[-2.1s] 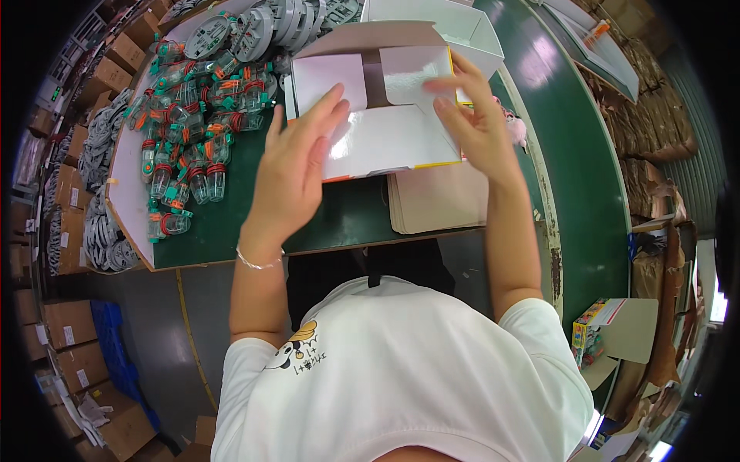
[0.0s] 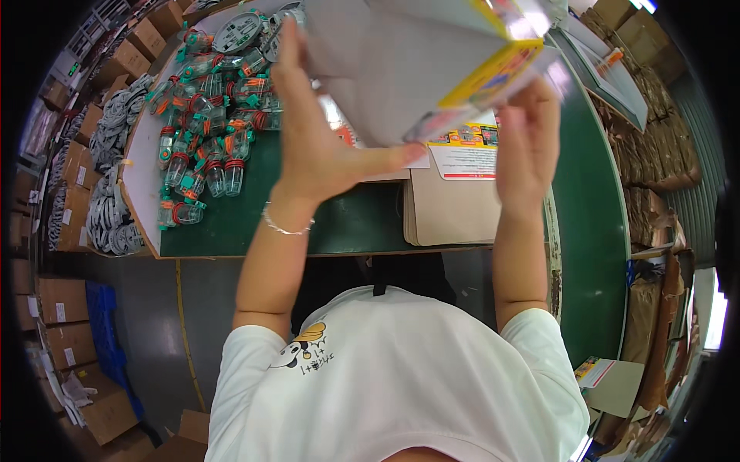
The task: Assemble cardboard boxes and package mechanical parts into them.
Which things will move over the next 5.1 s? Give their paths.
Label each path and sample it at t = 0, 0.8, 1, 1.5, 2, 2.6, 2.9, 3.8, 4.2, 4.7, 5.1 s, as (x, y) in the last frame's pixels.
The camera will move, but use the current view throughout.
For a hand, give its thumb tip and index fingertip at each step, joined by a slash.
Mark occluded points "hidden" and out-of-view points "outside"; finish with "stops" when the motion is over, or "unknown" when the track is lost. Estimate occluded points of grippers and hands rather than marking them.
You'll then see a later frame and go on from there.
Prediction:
printed cardboard box: (416, 69) (411, 105) (415, 106) (411, 95) stops
gray round plastic base: (280, 34) (280, 34) (280, 34) (280, 34) (279, 38) (277, 39) (268, 55) (274, 132) (335, 139) (336, 150) (420, 139)
small white plastic cap: hidden hidden hidden hidden hidden hidden hidden hidden (382, 155) (359, 171) (451, 122)
left hand: (404, 151)/(332, 30) (381, 165)/(381, 147) (385, 166)/(379, 160) (325, 123)/(302, 91) (271, 53)/(284, 61) (266, 49)/(274, 51) (253, 67)/(255, 65) (280, 171)/(238, 149) (357, 200)/(290, 159) (358, 211)/(296, 167) (410, 226)/(380, 150)
right hand: (509, 104)/(534, 63) (409, 161)/(407, 149) (409, 167)/(407, 156) (496, 73)/(496, 60) (427, 49)/(425, 36) (427, 49)/(423, 35) (429, 35)/(421, 24) (503, 20)/(502, 15) (401, 172)/(401, 151) (363, 216)/(387, 145) (421, 164)/(441, 89)

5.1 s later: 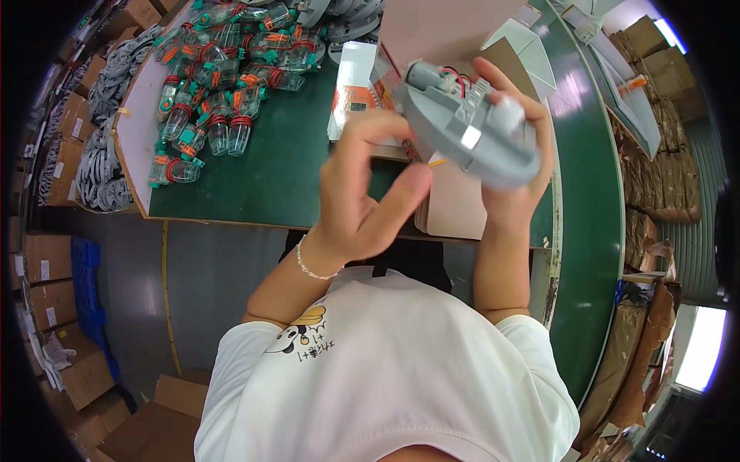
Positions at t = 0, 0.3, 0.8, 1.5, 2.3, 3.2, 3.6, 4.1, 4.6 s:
printed cardboard box: (451, 58) (451, 95) (451, 91) (449, 83) (446, 83) (609, 142) (611, 232) (612, 246) (612, 246)
printed cardboard box: (449, 194) (449, 194) (449, 194) (449, 194) (449, 194) (449, 194) (442, 125) (422, 134) (432, 91)
gray round plastic base: (468, 125) (468, 86) (423, 103) (421, 83) (421, 83) hidden hidden hidden hidden
small white plastic cap: (505, 115) (474, 73) (417, 97) (416, 91) (416, 91) hidden hidden hidden hidden
pair of clear toy bottles with teal caps: (229, 133) (229, 133) (229, 133) (227, 133) (474, 88) (596, 159) (593, 239) (596, 256) (596, 256)
left hand: (443, 214)/(425, 128) (431, 154)/(404, 85) (409, 140)/(392, 69) (249, 149)/(233, 127) (487, 136)/(494, 120) (363, 114)/(330, 85) (362, 123)/(325, 85) (351, 150)/(337, 80) (401, 139)/(344, 5)
right hand: (461, 151)/(494, 78) (469, 106)/(484, 64) (417, 122)/(421, 82) (476, 82)/(496, 49) (498, 138)/(493, 122) (593, 200)/(581, 200) (590, 266)/(592, 272) (481, 127)/(485, 113) (521, 172)/(543, 165)

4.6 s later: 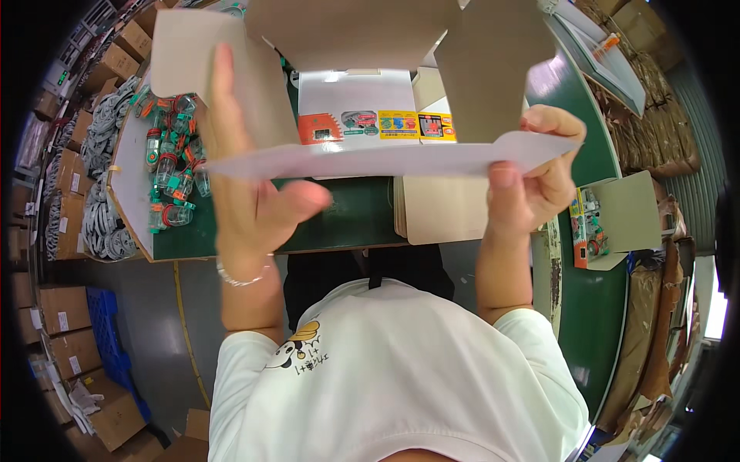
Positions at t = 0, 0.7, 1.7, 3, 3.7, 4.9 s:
printed cardboard box: (376, 104) (400, 124) (381, 93) (375, 51) (366, 48) (348, 33)
left hand: (341, 162)/(260, 52) (335, 144)/(354, 107) (339, 113)/(341, 55) (370, 120)/(360, 81) (364, 108)/(369, 99) (245, 40)/(250, 43)
right hand: (473, 165)/(499, 151) (441, 135)/(475, 82) (403, 82)/(404, 62) (398, 95)/(378, 69) (398, 89)/(388, 79) (403, 11)/(402, 2)

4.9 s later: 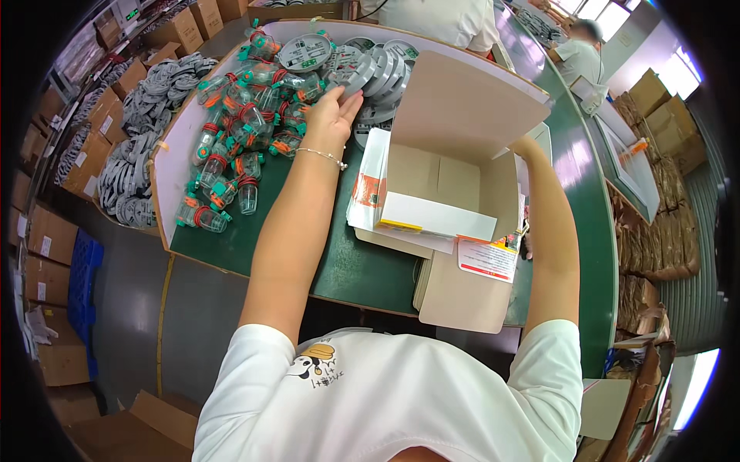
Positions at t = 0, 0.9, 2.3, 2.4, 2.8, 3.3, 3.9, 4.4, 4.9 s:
printed cardboard box: (449, 176) (449, 176) (449, 176) (449, 176) (449, 176) (431, 170) (598, 247) (597, 291) (597, 335)
printed cardboard box: (462, 275) (462, 275) (462, 275) (462, 275) (462, 275) (462, 275) (462, 275) (447, 221) (430, 238)
gray round plastic base: (357, 76) (425, 221) (418, 190) (434, 202) (434, 202) (434, 202) hidden hidden hidden
small white plastic cap: hidden (440, 259) (423, 186) (437, 200) (437, 200) (437, 200) hidden hidden hidden
pair of clear toy bottles with teal caps: (247, 182) (247, 182) (243, 168) (257, 167) (478, 179) (471, 197) (581, 262) (578, 298) (583, 339)
left hand: (338, 86)/(341, 90) (406, 252)/(374, 201) (233, 196)/(216, 176) (238, 205)/(211, 184) (477, 223)/(488, 213) (470, 258)/(464, 248) (382, 205)/(361, 181) (375, 205)/(358, 174) (355, 270)/(365, 202)
right hand: (498, 117)/(500, 106) (431, 252)/(442, 231) (409, 198)/(444, 153) (433, 191)/(476, 149) (506, 228)/(507, 212) (486, 221)/(479, 238) (579, 296)/(569, 295) (586, 316)/(594, 326) (487, 244)/(491, 233)

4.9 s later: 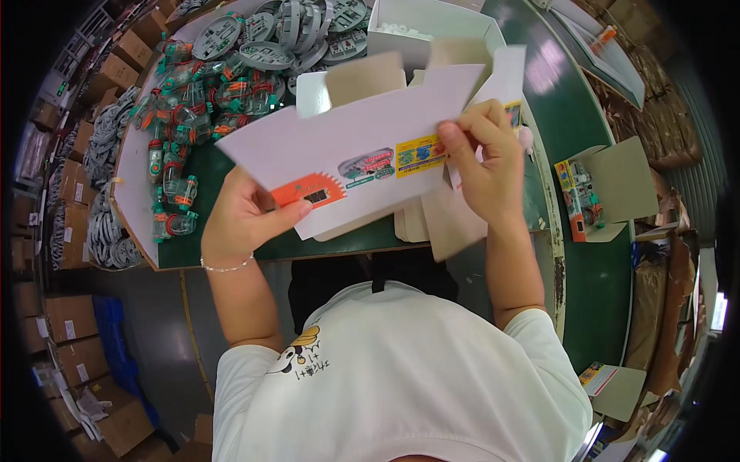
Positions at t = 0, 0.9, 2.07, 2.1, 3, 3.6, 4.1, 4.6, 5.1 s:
printed cardboard box: (382, 156) (393, 129) (373, 127) (374, 127) (381, 133) (379, 100) (379, 96) (389, 103) (392, 115)
left hand: (300, 211)/(289, 141) (323, 166)/(289, 120) (337, 156)/(325, 107) (339, 156)/(326, 106) (346, 153)/(337, 93) (368, 176)/(331, 64) (370, 162)/(327, 123) (379, 163)/(382, 150) (382, 164)/(389, 149)
right hand: (435, 136)/(437, 124) (437, 161)/(472, 108) (423, 124)/(435, 65) (421, 126)/(432, 64) (406, 119)/(400, 97) (486, 67)/(481, 53) (409, 140)/(382, 118) (404, 160)/(399, 151) (461, 89)/(453, 71)

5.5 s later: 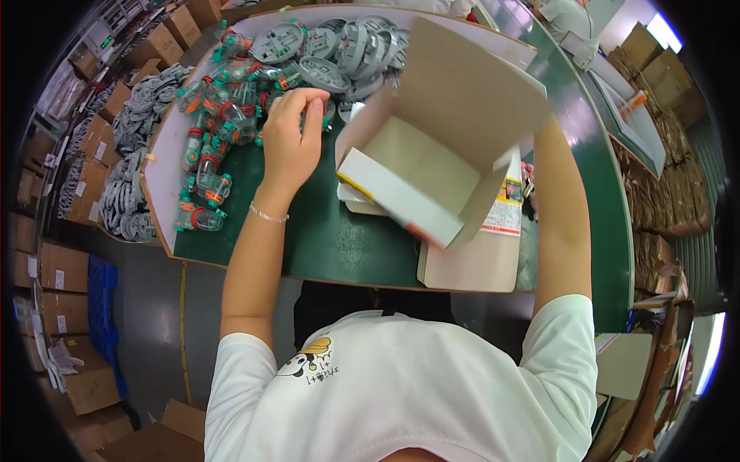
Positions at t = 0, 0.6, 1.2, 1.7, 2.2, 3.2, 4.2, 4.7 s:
printed cardboard box: (430, 156) (430, 156) (430, 156) (430, 156) (430, 156) (432, 153) (441, 147) (441, 130)
gray round plastic base: (323, 75) (310, 73) (303, 154) (389, 227) (450, 222) (485, 155) (405, 169) (405, 169)
small white plastic cap: hidden hidden (617, 223) (401, 230) (481, 217) (504, 154) (403, 145) hidden
pair of clear toy bottles with teal caps: (311, 118) (311, 118) (311, 118) (311, 118) (311, 118) (311, 118) (301, 110) (474, 157)
left hand: (323, 113)/(325, 99) (298, 86)/(296, 75) (268, 181)/(259, 176) (373, 272)/(347, 253) (416, 275)/(414, 262) (377, 164)/(366, 132) (312, 119)/(299, 102) (468, 179)/(462, 172)
right hand: (491, 91)/(491, 88) (492, 95)/(496, 95) (598, 219)/(627, 206) (402, 246)/(409, 229) (421, 255)/(473, 163) (474, 172)/(485, 120) (408, 168)/(434, 129) (526, 185)/(518, 168)

